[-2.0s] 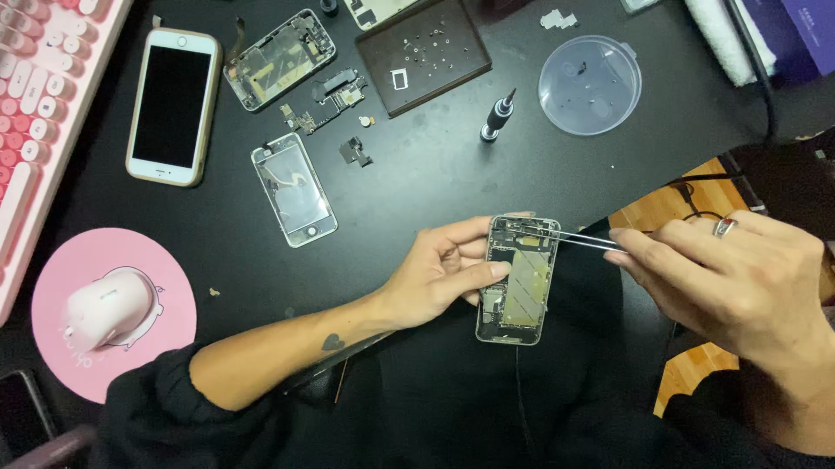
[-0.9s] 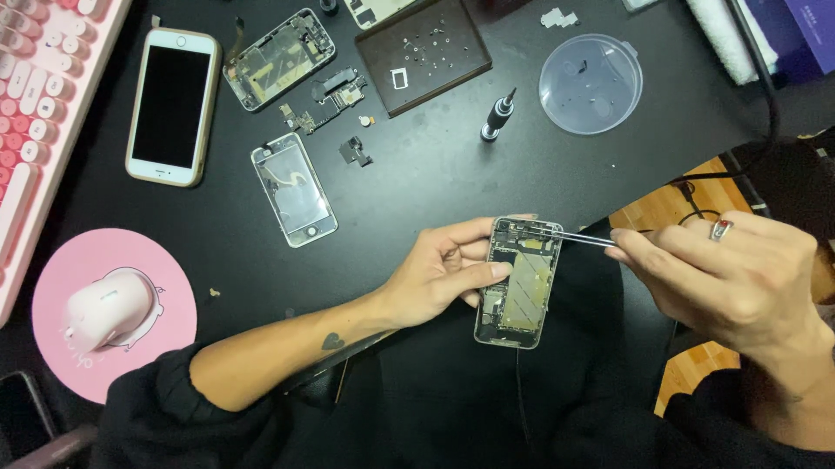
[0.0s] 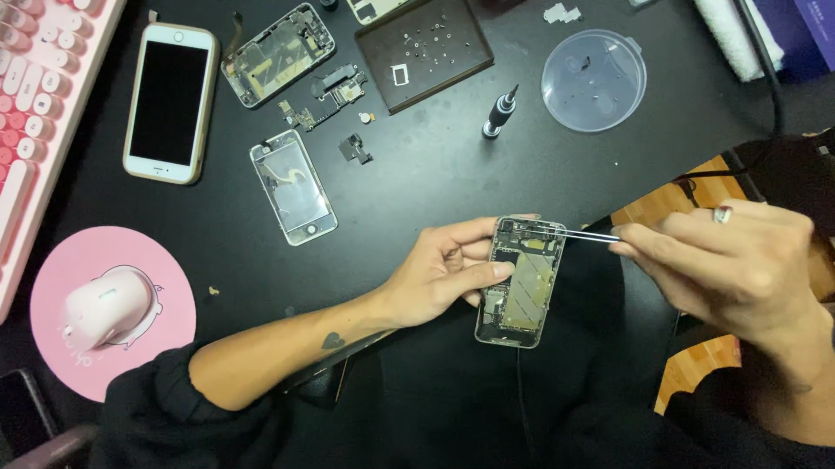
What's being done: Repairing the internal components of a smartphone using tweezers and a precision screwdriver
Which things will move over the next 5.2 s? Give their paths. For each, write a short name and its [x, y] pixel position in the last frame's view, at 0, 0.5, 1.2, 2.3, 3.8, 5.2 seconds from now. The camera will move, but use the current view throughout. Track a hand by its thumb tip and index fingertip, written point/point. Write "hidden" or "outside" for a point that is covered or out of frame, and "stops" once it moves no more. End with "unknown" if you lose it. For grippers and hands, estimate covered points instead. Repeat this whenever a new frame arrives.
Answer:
metal tweezers: [598, 237] [599, 241] [589, 259] [585, 240] [588, 261] [626, 279]
right hand: [621, 241]/[625, 231] [621, 247]/[625, 235] [632, 272]/[623, 241] [614, 247]/[619, 228] [621, 271]/[621, 255] [576, 298]/[605, 258]

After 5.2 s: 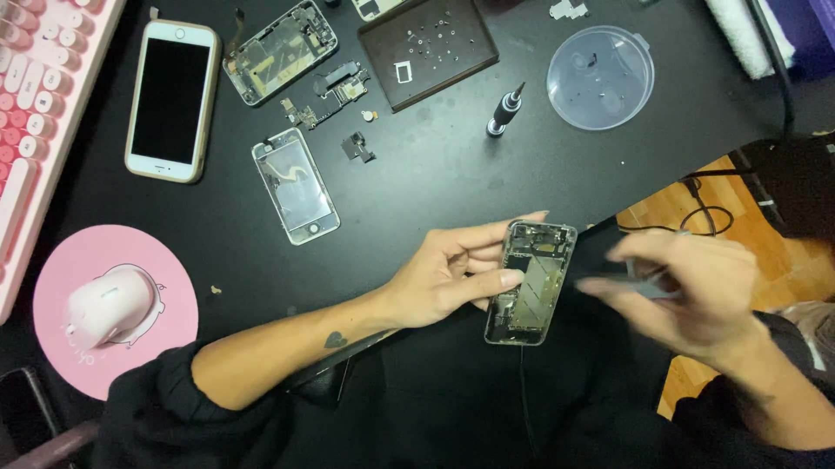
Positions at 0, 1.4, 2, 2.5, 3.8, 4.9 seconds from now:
opened smartphone chassis: [530, 283] [499, 240] [475, 232] [481, 229] stops
metal tweezers: [635, 278] [669, 221] [676, 217] [654, 403] [670, 423] [660, 301]
small dark phone component with flex cable: hidden [564, 229] [562, 237] [546, 295] [541, 335] [540, 284]
left hand: [513, 279]/[538, 215] [485, 226]/[501, 186] [466, 197]/[473, 177] [541, 306]/[539, 264] [536, 340]/[535, 318] [525, 296]/[540, 273]
right hand: [584, 296]/[614, 256] [583, 219]/[579, 229] [583, 229]/[578, 237] [567, 302]/[561, 289] [550, 344]/[550, 325] [556, 283]/[551, 279]

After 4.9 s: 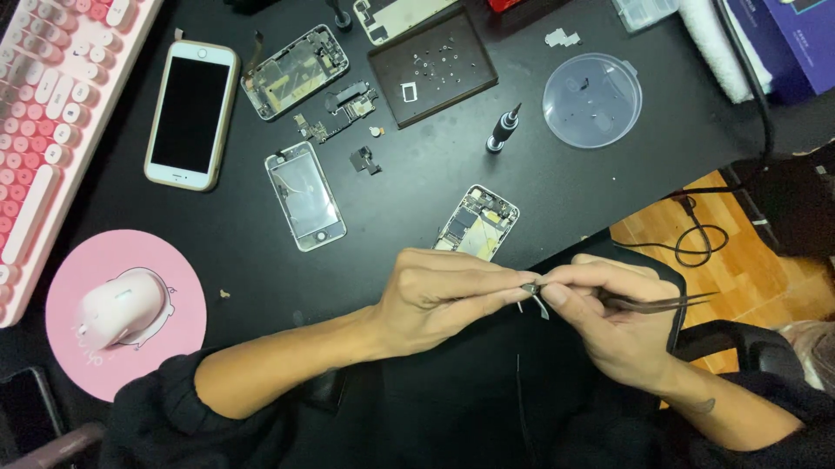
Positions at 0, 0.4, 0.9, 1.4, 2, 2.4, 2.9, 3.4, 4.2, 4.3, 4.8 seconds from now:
opened smartphone chassis: [475, 232] [475, 232] [475, 232] [475, 232] [475, 232] [470, 247] [476, 240] [468, 241] [514, 278] stops
metal tweezers: [645, 305] [634, 307] [642, 274] [635, 276] [644, 103] [649, 15] [646, 26] [664, 161] [573, 255] stops
small dark phone component with flex cable: [532, 288] [531, 286] [533, 282] [526, 275] [554, 204] [602, 26] [587, 35] [592, 29] stops
left hand: [518, 298]/[532, 276] [515, 299]/[530, 281] [513, 277]/[527, 277] [509, 275]/[523, 271] [517, 267]/[503, 219] [477, 207]/[466, 186] [501, 279]/[466, 206] [460, 280]/[474, 196] [510, 277]/[528, 245] stops
right hand: [548, 288]/[543, 284] [542, 287]/[538, 289] [544, 275]/[538, 278] [542, 275]/[532, 268] [556, 216]/[561, 209] [607, 23]/[619, 20] [591, 17]/[611, 12] [609, 140]/[619, 113] [600, 258]/[588, 237] [591, 261]/[583, 241] [587, 260]/[584, 242]

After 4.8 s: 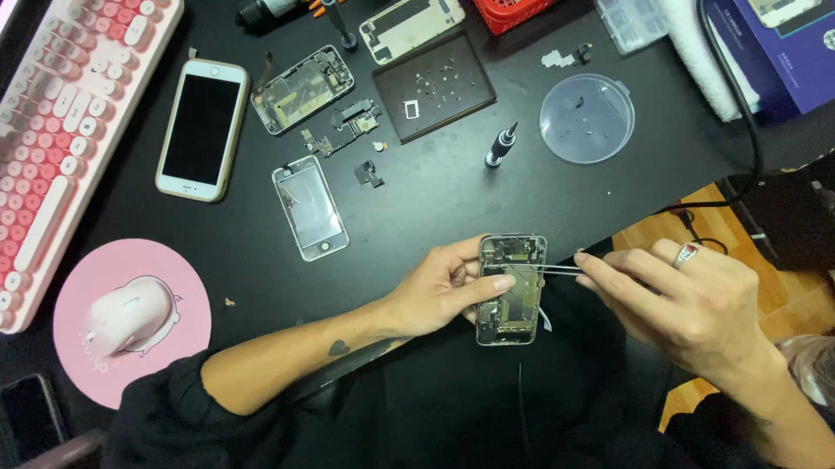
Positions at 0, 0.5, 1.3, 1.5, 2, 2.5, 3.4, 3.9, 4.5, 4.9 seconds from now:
opened smartphone chassis: [510, 289] [497, 315] [529, 246] [503, 293] [494, 296] [489, 287] [495, 292] stops
metal tweezers: [565, 270] [595, 278] [667, 294] [644, 322] [621, 317] [610, 279] [604, 281] [613, 276] [607, 276] [601, 274]
left hand: [507, 282]/[528, 255] [506, 297]/[534, 290] [470, 304]/[508, 246] [509, 306]/[534, 250] [495, 295]/[526, 272] [489, 285]/[515, 302] [499, 295]/[521, 281] [497, 292]/[519, 263] stops
right hand: [584, 272]/[581, 254] [604, 289]/[602, 268] [570, 291]/[559, 295] [553, 326]/[545, 317] [567, 346]/[556, 286] [637, 289]/[629, 284] [623, 293]/[628, 276] [633, 286]/[631, 283] [623, 288]/[622, 279] [622, 280]/[625, 277]

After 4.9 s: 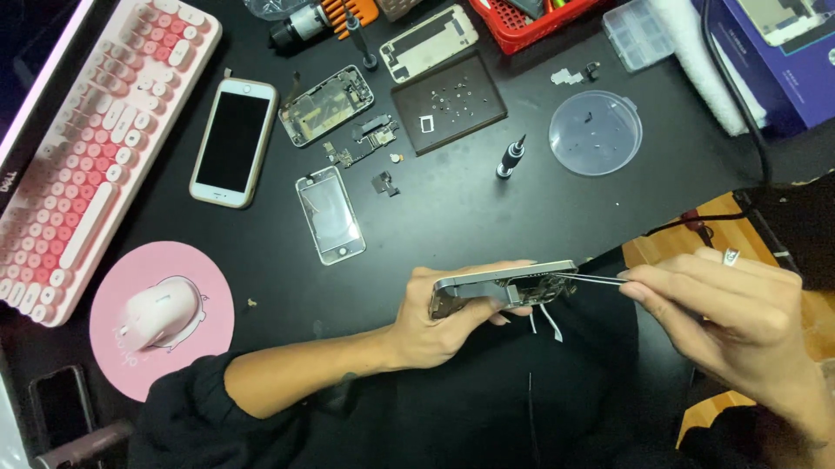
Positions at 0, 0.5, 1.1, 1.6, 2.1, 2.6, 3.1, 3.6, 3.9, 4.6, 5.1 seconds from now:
opened smartphone chassis: [502, 288] [498, 287] [499, 292] [499, 291] [497, 301] stops
metal tweezers: [604, 280] [606, 277] [608, 285] [608, 283] [609, 293] [605, 304] [618, 300] stops
left hand: [503, 298]/[523, 265] [499, 294]/[524, 265] [501, 304]/[520, 268] [500, 301]/[520, 267] [497, 310]/[521, 278] [505, 311]/[529, 284] [498, 314]/[522, 287] [500, 317]/[518, 280] [503, 320]/[521, 285] [499, 307]/[521, 290] [495, 315]/[519, 286]
right hand: [624, 286]/[627, 283] [620, 281]/[627, 274] [625, 290]/[632, 284] [622, 292]/[622, 280] [624, 292]/[633, 284] [620, 305]/[625, 287] [639, 307]/[634, 285] [644, 316]/[639, 287] [639, 306]/[638, 289] [642, 308]/[637, 286] [640, 311]/[646, 294]

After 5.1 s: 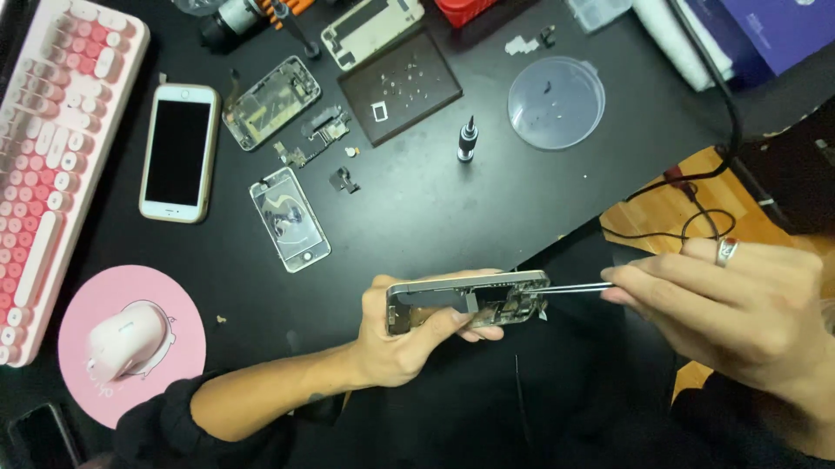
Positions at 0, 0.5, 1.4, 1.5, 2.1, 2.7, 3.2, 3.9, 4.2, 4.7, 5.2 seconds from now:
opened smartphone chassis: [466, 301] [468, 304] [470, 306] [470, 307] [466, 295] [468, 284] stops
metal tweezers: [587, 287] [587, 302] [587, 294] [587, 298] [622, 351] [551, 346] [561, 353] [524, 373] [522, 376] [517, 370] [531, 395]
left hand: [463, 311]/[487, 276] [468, 310]/[493, 276] [477, 316]/[491, 281] [478, 318]/[489, 281] [467, 306]/[490, 264] [473, 299]/[491, 262] [472, 300]/[492, 262] [462, 297]/[494, 279] stops
right hand: [610, 292]/[615, 274] [606, 304]/[614, 284] [605, 297]/[609, 278] [603, 298]/[603, 281] [598, 344]/[612, 278] [515, 316]/[536, 257] [514, 312]/[529, 272] [523, 324]/[515, 294] [531, 318]/[517, 292] [541, 333]/[514, 288] [509, 360]/[522, 316]

